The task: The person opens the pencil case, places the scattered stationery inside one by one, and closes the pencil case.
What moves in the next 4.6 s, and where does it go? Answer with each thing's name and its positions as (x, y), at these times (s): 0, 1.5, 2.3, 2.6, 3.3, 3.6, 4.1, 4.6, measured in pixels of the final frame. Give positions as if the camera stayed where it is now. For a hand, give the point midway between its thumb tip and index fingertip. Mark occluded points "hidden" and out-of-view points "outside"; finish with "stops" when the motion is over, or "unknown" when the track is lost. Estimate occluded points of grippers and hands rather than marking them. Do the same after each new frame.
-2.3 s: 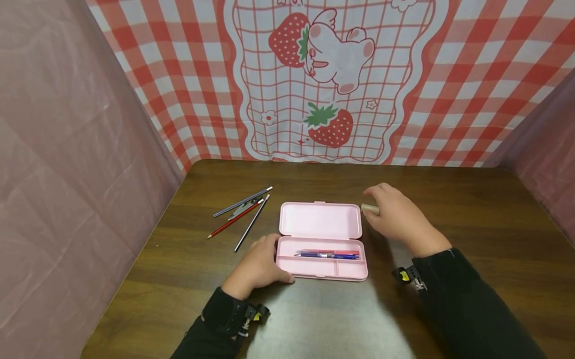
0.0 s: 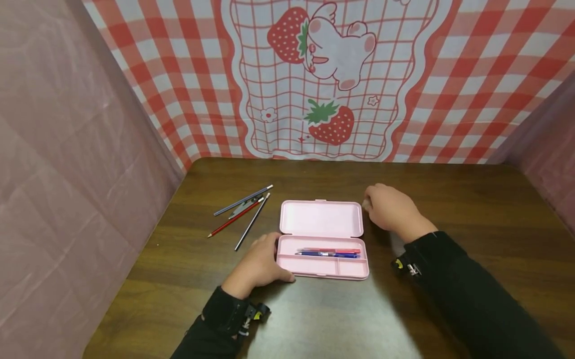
tan eraser: (367, 204) (354, 236) (344, 262) (344, 263) stops
right hand: (370, 203) (355, 236) (347, 261) (347, 263) (347, 263) (348, 264) (353, 265) (354, 266)

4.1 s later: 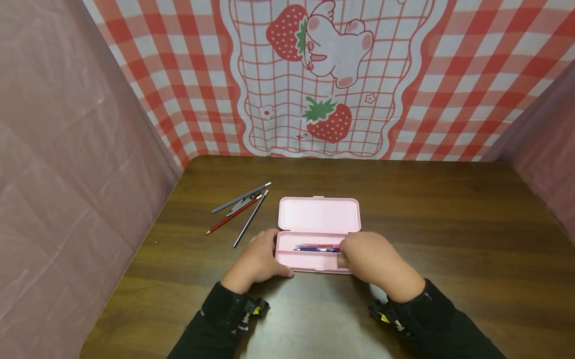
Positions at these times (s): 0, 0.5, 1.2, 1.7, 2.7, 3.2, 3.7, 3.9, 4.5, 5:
dark blue striped pencil: (241, 197) (241, 197) (241, 197) (241, 197) (241, 197) (241, 197) (241, 198) (240, 198) (235, 191) (261, 194)
left hand: (293, 253) (293, 254) (293, 254) (288, 245) (249, 195) (237, 198) (238, 203) (236, 203) (231, 198) (254, 200)
right hand: (351, 261) (352, 262) (360, 241) (356, 250) stops

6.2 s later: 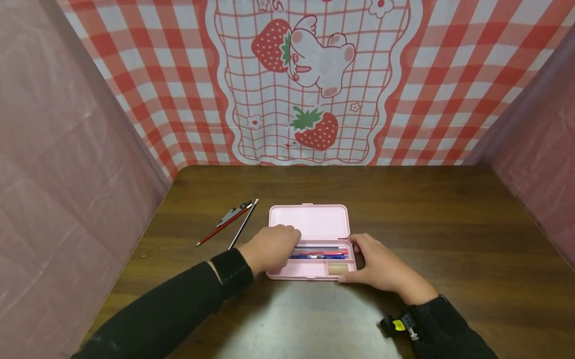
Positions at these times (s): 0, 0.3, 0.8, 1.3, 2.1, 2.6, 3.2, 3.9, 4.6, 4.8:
red pencil: (225, 224) (225, 224) (225, 224) (225, 224) (225, 224) (225, 224) (225, 224) (227, 221) (229, 215) (233, 213)
left hand: (298, 248) (300, 248) (301, 247) (301, 248) (274, 215) (242, 203) (228, 219) (228, 225) (231, 217) (235, 216)

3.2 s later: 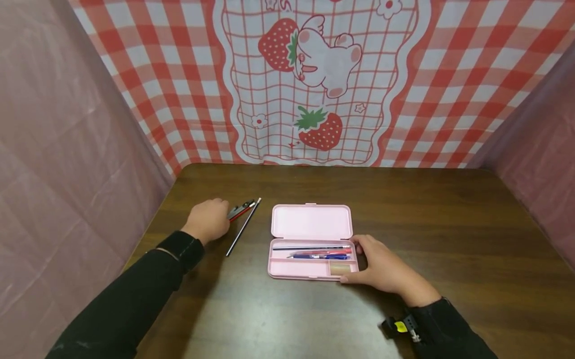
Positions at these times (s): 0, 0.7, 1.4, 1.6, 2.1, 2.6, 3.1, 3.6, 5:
red pencil: (234, 217) (233, 220) (235, 214) (239, 212) (260, 212) (281, 217) (311, 234) (319, 248) (312, 251)
left hand: (231, 217) (231, 223) (234, 216) (238, 215) (262, 213) (282, 218) (307, 234) (319, 249) (295, 236)

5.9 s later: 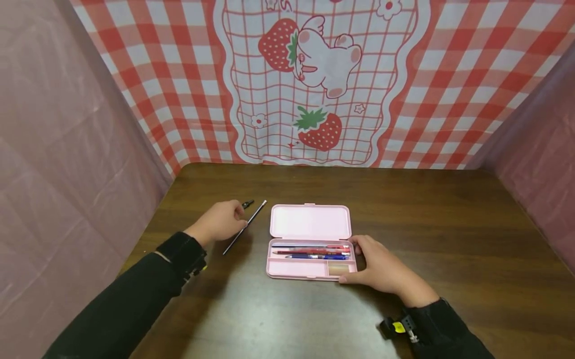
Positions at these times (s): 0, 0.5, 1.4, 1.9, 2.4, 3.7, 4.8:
dark blue striped pencil: (244, 227) (245, 228) (247, 221) (259, 218) (291, 238) (312, 251) (308, 250)
left hand: (251, 218) (250, 229) (249, 224) (263, 221) (290, 238) (310, 247) (262, 207)

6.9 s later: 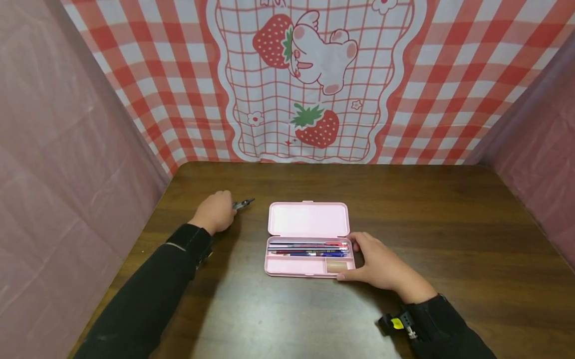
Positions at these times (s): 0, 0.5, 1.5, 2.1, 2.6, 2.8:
gray and black drawing compass: (238, 206) (251, 208) (284, 231) (302, 259) (303, 265) (301, 266)
left hand: (239, 207) (255, 210) (283, 231) (301, 257) stops

